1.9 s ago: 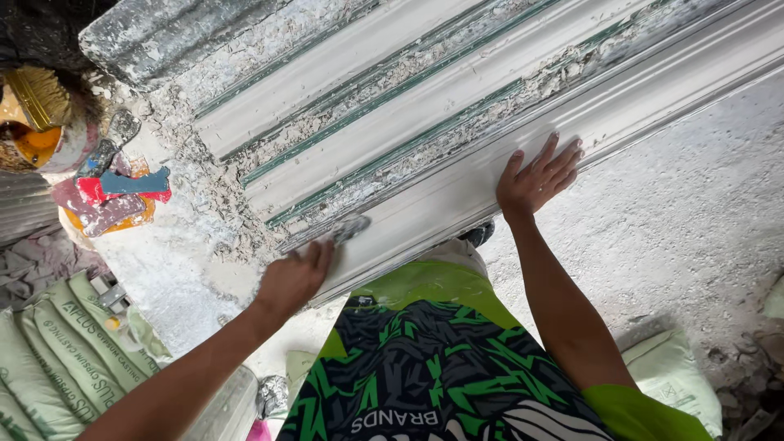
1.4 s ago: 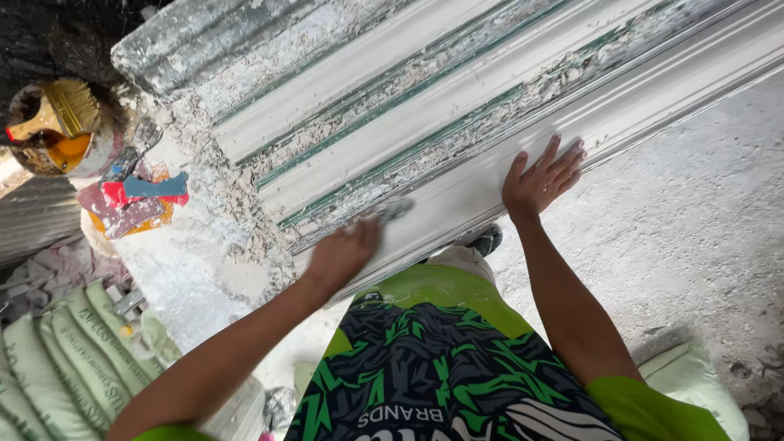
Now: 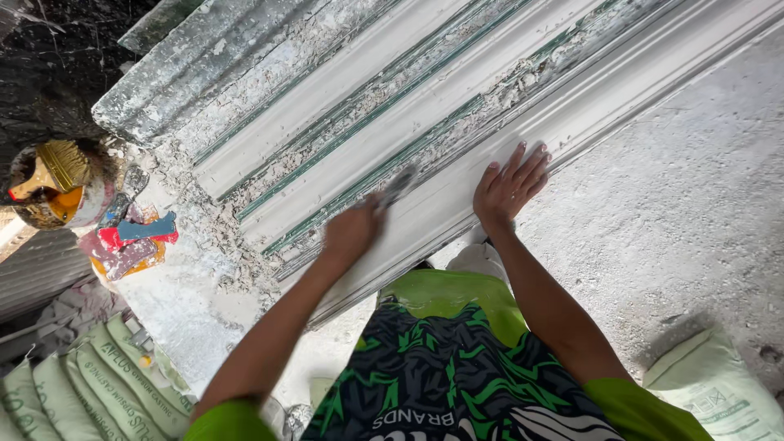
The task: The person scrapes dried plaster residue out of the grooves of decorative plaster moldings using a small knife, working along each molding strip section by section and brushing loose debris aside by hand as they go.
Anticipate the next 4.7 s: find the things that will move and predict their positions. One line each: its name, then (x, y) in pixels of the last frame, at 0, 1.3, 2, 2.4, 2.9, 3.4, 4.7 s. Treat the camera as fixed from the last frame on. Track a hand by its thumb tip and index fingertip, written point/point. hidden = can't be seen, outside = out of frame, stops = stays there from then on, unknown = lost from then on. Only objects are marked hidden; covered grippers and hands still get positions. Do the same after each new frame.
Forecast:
small metal knife: (392, 191) (511, 106) (565, 76) (456, 173) (565, 98) (635, 57) (498, 125)
left hand: (388, 207)/(382, 194) (485, 140)/(492, 116) (546, 98)/(561, 75) (439, 201)/(461, 177) (552, 121)/(561, 111) (617, 88)/(616, 86) (485, 147)/(484, 128)
right hand: (497, 159)/(526, 139) (590, 88)/(631, 58) (599, 85)/(638, 55) (594, 95)/(633, 64) (594, 93)/(638, 58) (576, 109)/(632, 61) (574, 112)/(622, 78)

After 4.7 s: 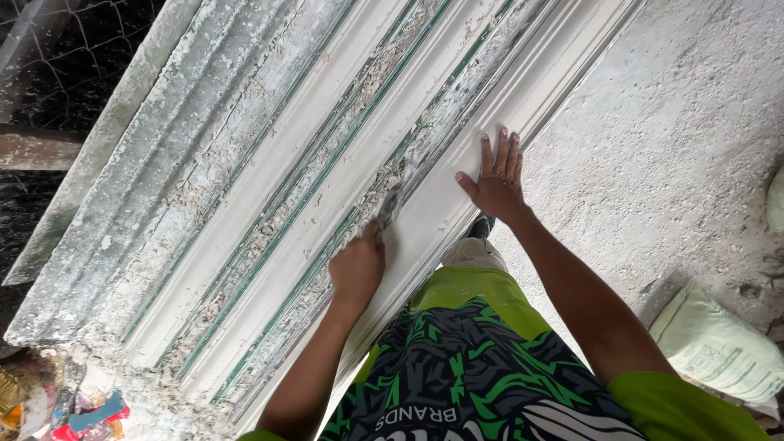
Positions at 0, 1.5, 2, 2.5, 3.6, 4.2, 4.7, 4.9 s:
small metal knife: (386, 213) (402, 183) (424, 162) (461, 106) (454, 134) (523, 55) (521, 61) (540, 32)
left hand: (380, 238)/(376, 218) (418, 204)/(397, 196) (427, 185)/(412, 165) (460, 135)/(455, 120) (442, 171)/(447, 139) (520, 86)/(519, 77) (513, 89)/(515, 76) (533, 60)/(530, 48)
right hand: (455, 174)/(486, 132) (521, 47)/(511, 38) (534, 35)/(533, 15) (537, 37)/(532, 20) (537, 42)/(534, 23) (566, 10)/outside (576, 11)/outside (579, 9)/outside

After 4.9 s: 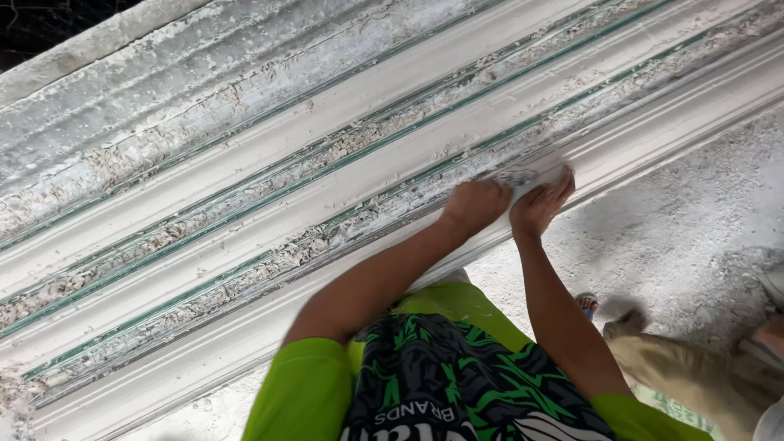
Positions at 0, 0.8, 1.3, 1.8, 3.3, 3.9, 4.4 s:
small metal knife: (511, 181) (547, 162) (424, 196) (427, 196) (569, 135) (652, 111) (511, 178)
left hand: (495, 200)/(498, 189) (523, 188)/(525, 168) (416, 213)/(405, 211) (424, 211)/(415, 203) (546, 157)/(574, 129) (623, 136)/(633, 115) (484, 199)/(512, 181)
right hand: (549, 179)/(572, 158) (530, 188)/(554, 170) (622, 113)/(640, 97) (617, 123)/(630, 105) (673, 110)/(692, 95) (670, 104)/(698, 91) (664, 118)/(683, 101)

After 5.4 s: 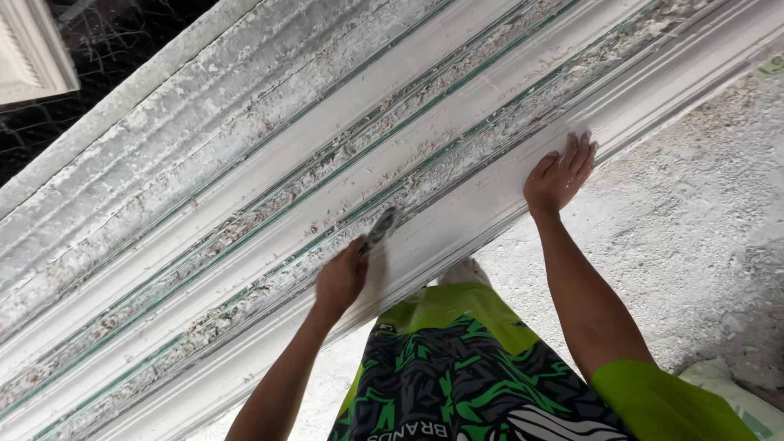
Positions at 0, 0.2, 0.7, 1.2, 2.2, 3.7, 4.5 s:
small metal knife: (377, 232) (429, 196) (500, 141) (519, 126) (601, 96) (584, 92) (547, 110)
left hand: (369, 256)/(365, 235) (420, 217)/(414, 198) (492, 156)/(485, 141) (508, 147)/(502, 124) (587, 116)/(590, 93) (563, 113)/(580, 88) (547, 120)/(536, 108)
right hand: (557, 146)/(575, 124) (555, 146)/(572, 123) (605, 120)/(633, 89) (641, 70)/(674, 46) (618, 101)/(681, 44) (617, 110)/(676, 62) outside

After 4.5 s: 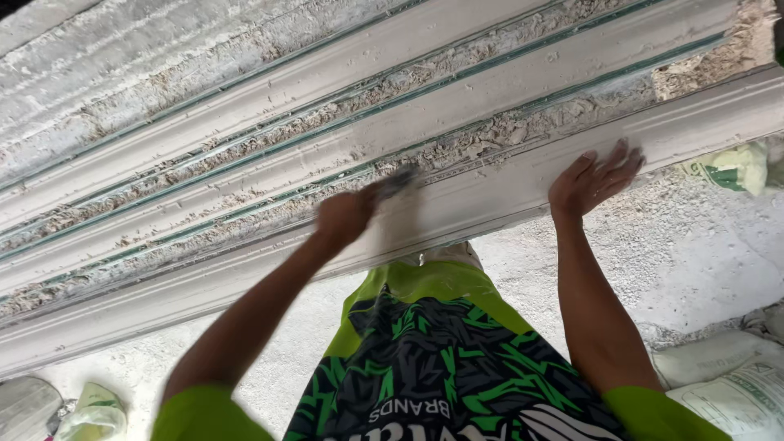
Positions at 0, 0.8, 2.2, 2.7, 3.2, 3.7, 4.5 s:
small metal knife: (390, 185) (473, 164) (513, 149) (502, 158) (515, 154) (497, 155) (471, 161)
left hand: (382, 197)/(384, 179) (436, 181)/(468, 155) (486, 162)/(506, 144) (483, 169)/(505, 147) (497, 173)/(515, 151) (480, 171)/(487, 151) (460, 175)/(467, 160)
right hand: (595, 139)/(630, 130) (597, 137)/(634, 121) (555, 164)/(635, 134) (560, 164)/(639, 135) (559, 165)/(639, 134) (552, 166)/(628, 140) (549, 186)/(618, 151)

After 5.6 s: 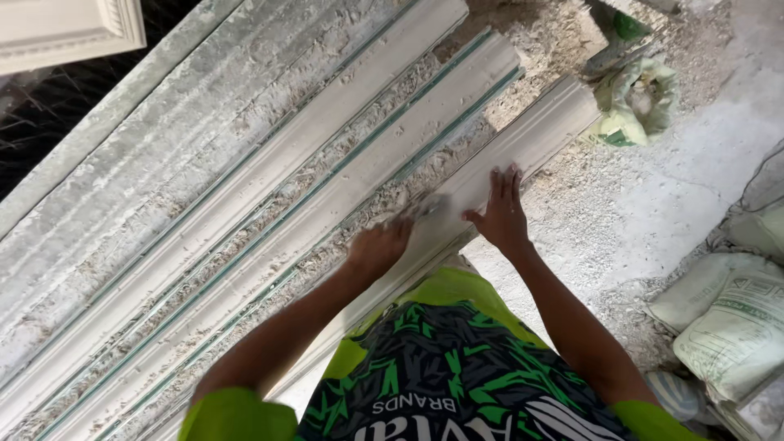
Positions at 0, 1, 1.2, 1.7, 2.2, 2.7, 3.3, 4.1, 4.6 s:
small metal knife: (419, 212) (545, 86) (557, 80) (409, 226) (310, 359) outside outside outside outside
left hand: (398, 233)/(408, 212) (532, 101)/(542, 81) (543, 93)/(555, 69) (414, 250)/(400, 231) (332, 370)/(305, 369) outside outside outside outside
right hand: (454, 215)/(497, 162) (553, 140)/(553, 153) (548, 144)/(549, 157) (547, 137)/(551, 141) (459, 155)/(473, 131) (214, 370)/(240, 362) outside outside outside

